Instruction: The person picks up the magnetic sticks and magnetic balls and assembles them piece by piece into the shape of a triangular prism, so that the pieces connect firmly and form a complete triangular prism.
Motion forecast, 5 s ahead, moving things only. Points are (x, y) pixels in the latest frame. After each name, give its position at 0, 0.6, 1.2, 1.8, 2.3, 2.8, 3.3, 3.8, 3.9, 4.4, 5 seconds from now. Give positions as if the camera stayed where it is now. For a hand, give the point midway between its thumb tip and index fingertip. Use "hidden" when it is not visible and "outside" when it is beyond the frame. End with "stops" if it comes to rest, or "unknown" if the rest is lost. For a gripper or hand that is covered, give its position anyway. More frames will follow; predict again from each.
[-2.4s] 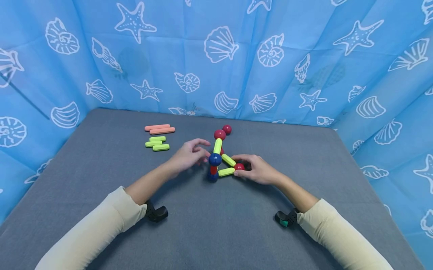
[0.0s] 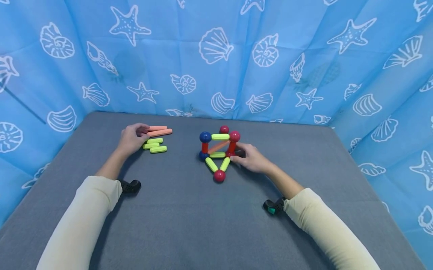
short green magnetic stick: (155, 141) (156, 141) (170, 138) (214, 166) (221, 170) (217, 171) stops
red magnetic ball: (224, 130) (224, 130) (224, 130) (224, 130) (224, 130) (224, 130) (224, 130) (224, 130) (224, 130) (238, 121) (216, 161)
left hand: (153, 132) (156, 139) (171, 135) (220, 160) (228, 166) (222, 168) (206, 152) stops
right hand: (233, 153) (233, 152) (234, 152) (233, 152) (233, 153) (233, 152) (235, 153) (230, 130) (229, 131) (242, 120) (219, 160)

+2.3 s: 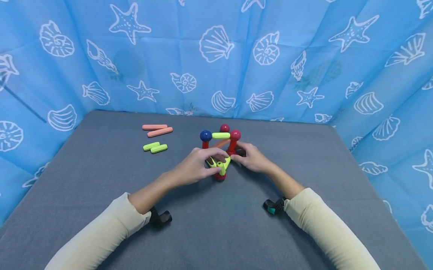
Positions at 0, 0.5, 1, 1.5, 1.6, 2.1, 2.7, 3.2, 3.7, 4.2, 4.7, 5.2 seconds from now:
red magnetic ball: (225, 128) (225, 128) (225, 128) (225, 128) (225, 129) (239, 120) (216, 161) (220, 161) stops
left hand: (228, 165) (222, 167) (206, 151) (207, 154) (207, 154) (207, 154) (207, 154) (207, 154) (206, 153) (173, 130) (158, 132) (162, 118)
right hand: (233, 152) (233, 151) (236, 152) (231, 129) (230, 130) (242, 118) (220, 159) (225, 159) (242, 142) (233, 153) stops

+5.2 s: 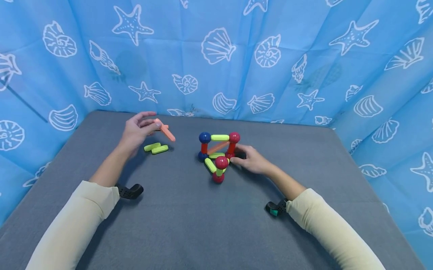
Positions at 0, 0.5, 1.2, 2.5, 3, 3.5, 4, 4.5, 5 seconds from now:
long orange magnetic stick: (166, 131) (196, 154) (211, 160) stops
short green magnetic stick: (152, 146) (152, 146) (152, 146) (152, 146) (153, 146) (173, 133) (207, 152) (214, 150) (213, 149)
left hand: (163, 119) (193, 140) (207, 139) (161, 142) (154, 143) (170, 125) (203, 137) (210, 138) (211, 160)

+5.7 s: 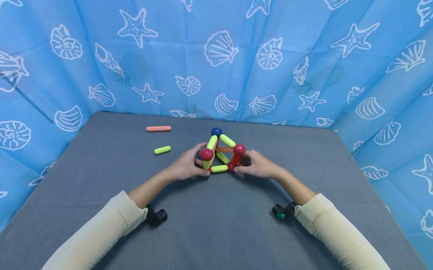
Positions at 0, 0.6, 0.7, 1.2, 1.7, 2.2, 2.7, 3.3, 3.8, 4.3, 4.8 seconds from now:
long orange magnetic stick: (158, 129) (158, 129) (158, 129) (158, 129) (158, 129) (158, 129) (160, 130) (170, 142) (201, 169) (217, 166) (217, 166)
left hand: (213, 157) (216, 158) (216, 159) (213, 158) (201, 151) (154, 125) (156, 127) (167, 132) (196, 158) (208, 156) (211, 154)
right hand: (238, 167) (236, 157) (232, 154) (227, 153) stops

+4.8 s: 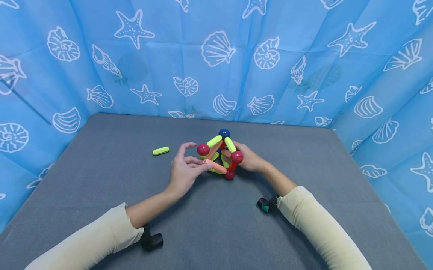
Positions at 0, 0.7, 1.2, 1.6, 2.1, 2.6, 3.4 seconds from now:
short green magnetic stick: (161, 151) (161, 151) (161, 151) (161, 150) (189, 137) (218, 152) (219, 153)
left hand: (209, 154) (210, 154) (177, 145) (162, 146) (189, 134) (221, 147) (222, 151)

